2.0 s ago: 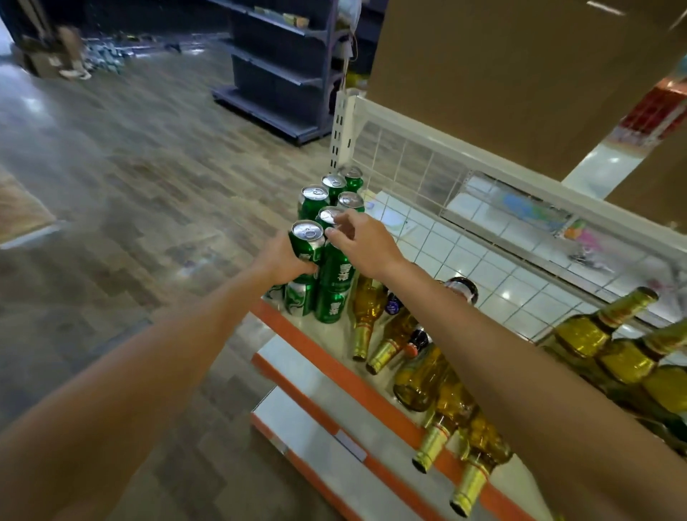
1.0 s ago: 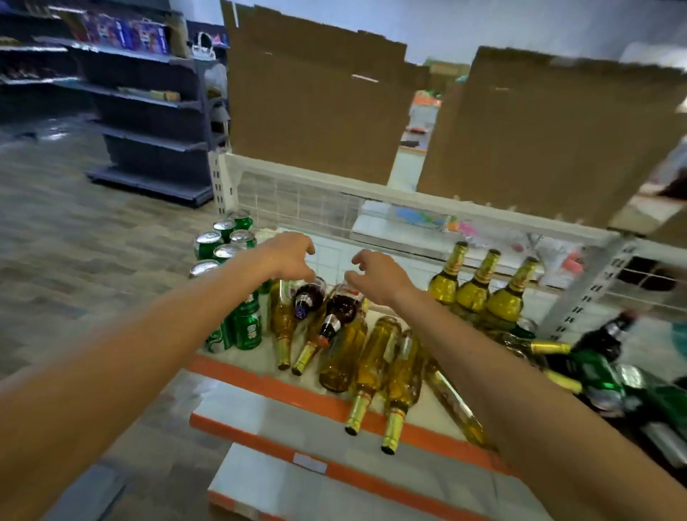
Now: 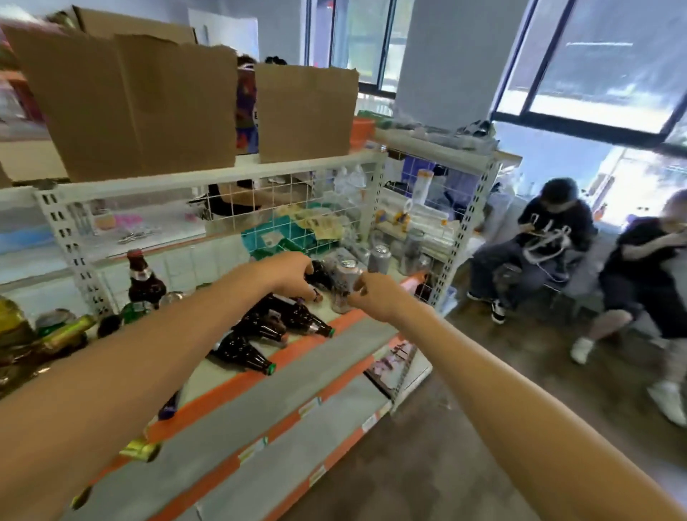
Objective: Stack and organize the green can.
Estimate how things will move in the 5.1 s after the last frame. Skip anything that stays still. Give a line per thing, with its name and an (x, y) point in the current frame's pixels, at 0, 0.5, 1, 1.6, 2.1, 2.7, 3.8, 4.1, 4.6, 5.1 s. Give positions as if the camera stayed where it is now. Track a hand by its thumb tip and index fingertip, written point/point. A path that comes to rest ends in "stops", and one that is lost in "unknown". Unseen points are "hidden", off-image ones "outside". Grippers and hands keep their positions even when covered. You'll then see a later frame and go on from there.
silver beer can: hidden hidden (378, 249) (378, 249) (379, 243) (379, 249) (386, 209) (389, 201) stops
silver beer can: hidden hidden (360, 253) (360, 253) (360, 253) (360, 253) (360, 253) (360, 253) (361, 246) (365, 231)
left hand: (318, 295)/(311, 271) (367, 228)/(364, 220) (385, 216)/(381, 209) (387, 223)/(381, 218) (374, 235)/(367, 234) (381, 245)/(371, 245) (370, 235)/(363, 234) (359, 244)/(353, 245) (365, 246)/(356, 246) (367, 241)/(359, 238)
right hand: (347, 296)/(359, 298) (395, 234)/(402, 235) (410, 223)/(415, 220) (404, 219)/(404, 217) (384, 226)/(392, 228) (370, 235)/(379, 235) (371, 201)/(372, 197) (352, 221)/(353, 222) (346, 234)/(353, 234) (359, 219)/(362, 215)

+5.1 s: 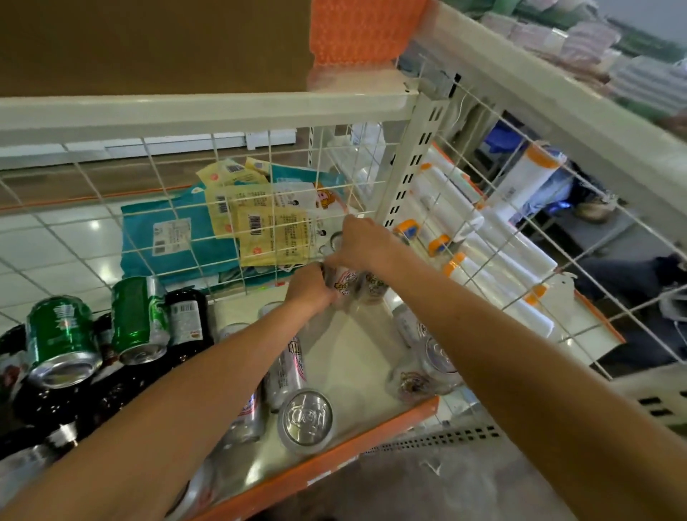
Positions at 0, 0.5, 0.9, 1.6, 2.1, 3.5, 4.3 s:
silver beer can: (343, 275) (338, 282) (336, 301) (347, 268) stops
silver beer can: (286, 368) (286, 368) (286, 368) (285, 359) (300, 334) (368, 298) (369, 290)
silver beer can: (423, 372) (423, 372) (423, 372) (423, 372) (423, 372) (423, 372) (389, 373)
left hand: (343, 296)/(332, 280) (314, 282)/(311, 264) (275, 331)/(262, 331) (284, 352)/(271, 342) (290, 318)/(275, 309) (354, 316)/(350, 314) (355, 356)/(354, 348)
right hand: (328, 255)/(342, 244) (335, 237)/(338, 219) (321, 249)/(318, 236) (263, 308)/(291, 313) (300, 327)/(312, 333) (362, 284)/(385, 260) (375, 359)/(393, 321)

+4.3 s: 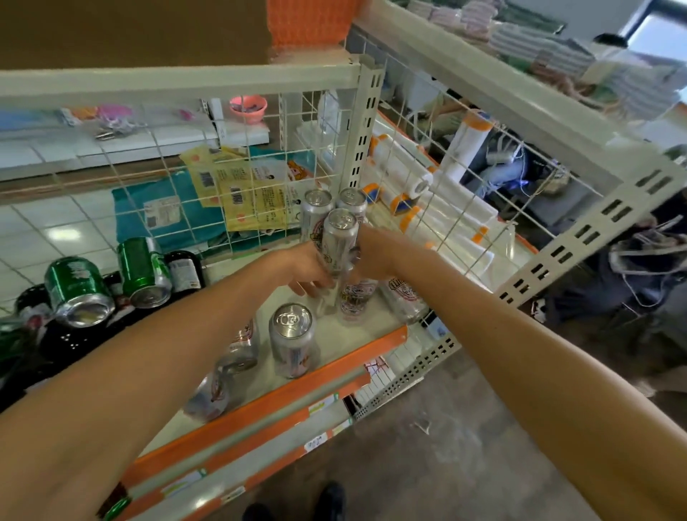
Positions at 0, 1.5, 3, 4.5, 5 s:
silver beer can: (357, 290) (310, 249) stops
silver beer can: (406, 298) (399, 290) (398, 287) (371, 258) (378, 234)
left hand: (331, 287)/(330, 284) (369, 285)/(352, 287) (404, 305)/(386, 315) (298, 256)/(302, 257) (260, 344)/(279, 341)
right hand: (346, 281)/(359, 253) (378, 260)/(391, 258) (377, 268)/(393, 258) (348, 229)/(355, 214) (294, 351)/(287, 309)

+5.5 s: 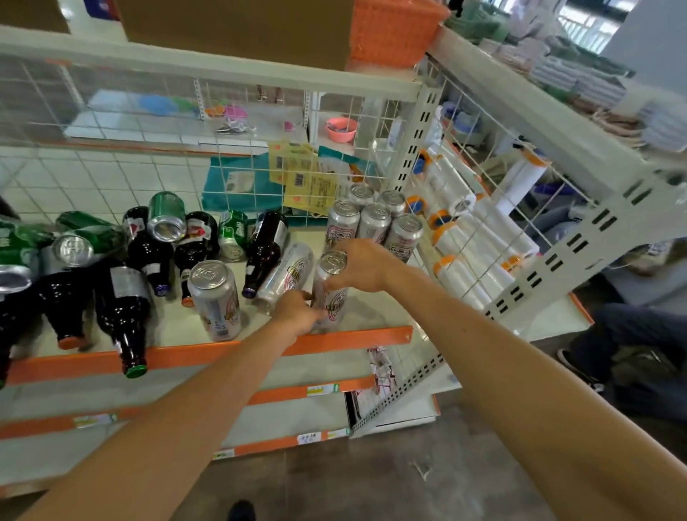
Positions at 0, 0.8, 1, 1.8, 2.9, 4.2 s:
silver beer can: (331, 288) (386, 267) (380, 271) (382, 256) stops
silver beer can: (284, 277) (284, 277) (284, 277) (307, 278) (355, 265) (343, 254)
silver beer can: (215, 300) (215, 300) (215, 300) (215, 300) (215, 300) (304, 259)
left hand: (326, 317)/(315, 303) (356, 272)/(360, 261) (321, 260)/(328, 252) (279, 286)/(284, 279) (348, 278)/(341, 279) (314, 287)/(304, 281)
right hand: (324, 284)/(334, 253) (386, 238)/(411, 224) (365, 219)/(371, 219) (284, 290)/(296, 300) (347, 236)/(357, 218) (298, 256)/(309, 233)

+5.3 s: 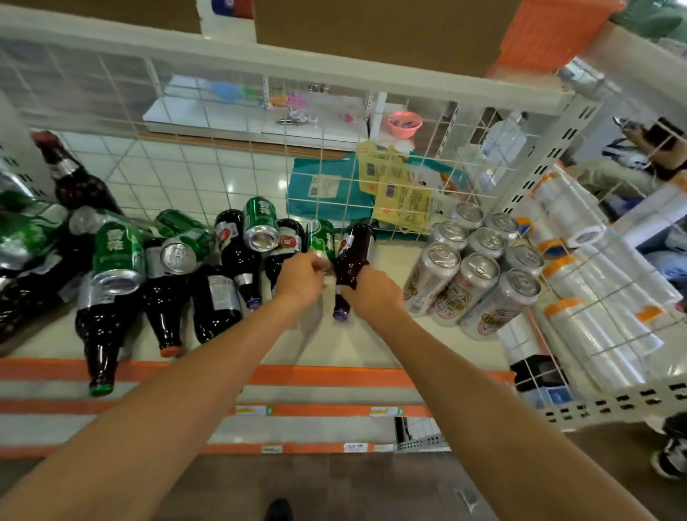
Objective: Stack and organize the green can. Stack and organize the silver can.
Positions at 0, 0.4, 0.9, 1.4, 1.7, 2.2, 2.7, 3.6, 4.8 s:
brown bottle with purple cap: (352, 261) (355, 264) (370, 280) (339, 326) (314, 333) (310, 321) stops
green beer can: (321, 241) (321, 241) (321, 241) (321, 241) (321, 241) (321, 241) (341, 242) (305, 183) hidden
left hand: (314, 273)/(325, 265) (323, 282)/(330, 267) (378, 305)/(363, 276) (360, 348)/(331, 312) (336, 351)/(303, 324) (269, 290)/(276, 271) (326, 239)/(339, 235) (311, 226)/(294, 196) unknown
right hand: (345, 286)/(361, 281) (347, 300)/(359, 303) (384, 274)/(399, 274) (345, 283)/(362, 290) (319, 295)/(329, 296) (334, 234)/(355, 249) (333, 248)/(346, 251) (286, 176)/(312, 155) unknown

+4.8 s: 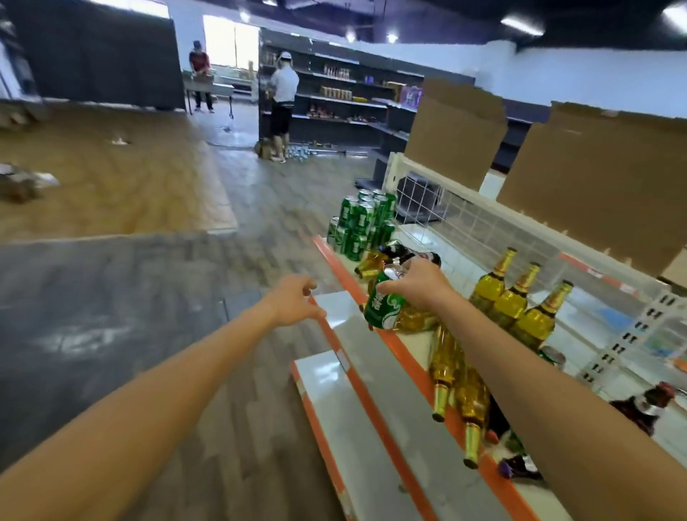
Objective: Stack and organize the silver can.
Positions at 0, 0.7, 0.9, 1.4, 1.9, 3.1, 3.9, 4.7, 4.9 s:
green beer can: (385, 298) (331, 187) (333, 173) (332, 182) (339, 192) (338, 183) hidden hidden hidden
left hand: (325, 314)/(313, 287) (337, 210)/(329, 197) (340, 196)/(336, 185) (337, 201)/(337, 193) (341, 211)/(342, 205) (385, 197)/(392, 192) (646, 471)/(684, 460) outside outside
right hand: (375, 287)/(401, 287) (324, 188)/(337, 189) (329, 175)/(339, 173) (347, 172)/(358, 175) (355, 180)/(364, 183) (396, 203)/(409, 206) (679, 506)/outside outside outside

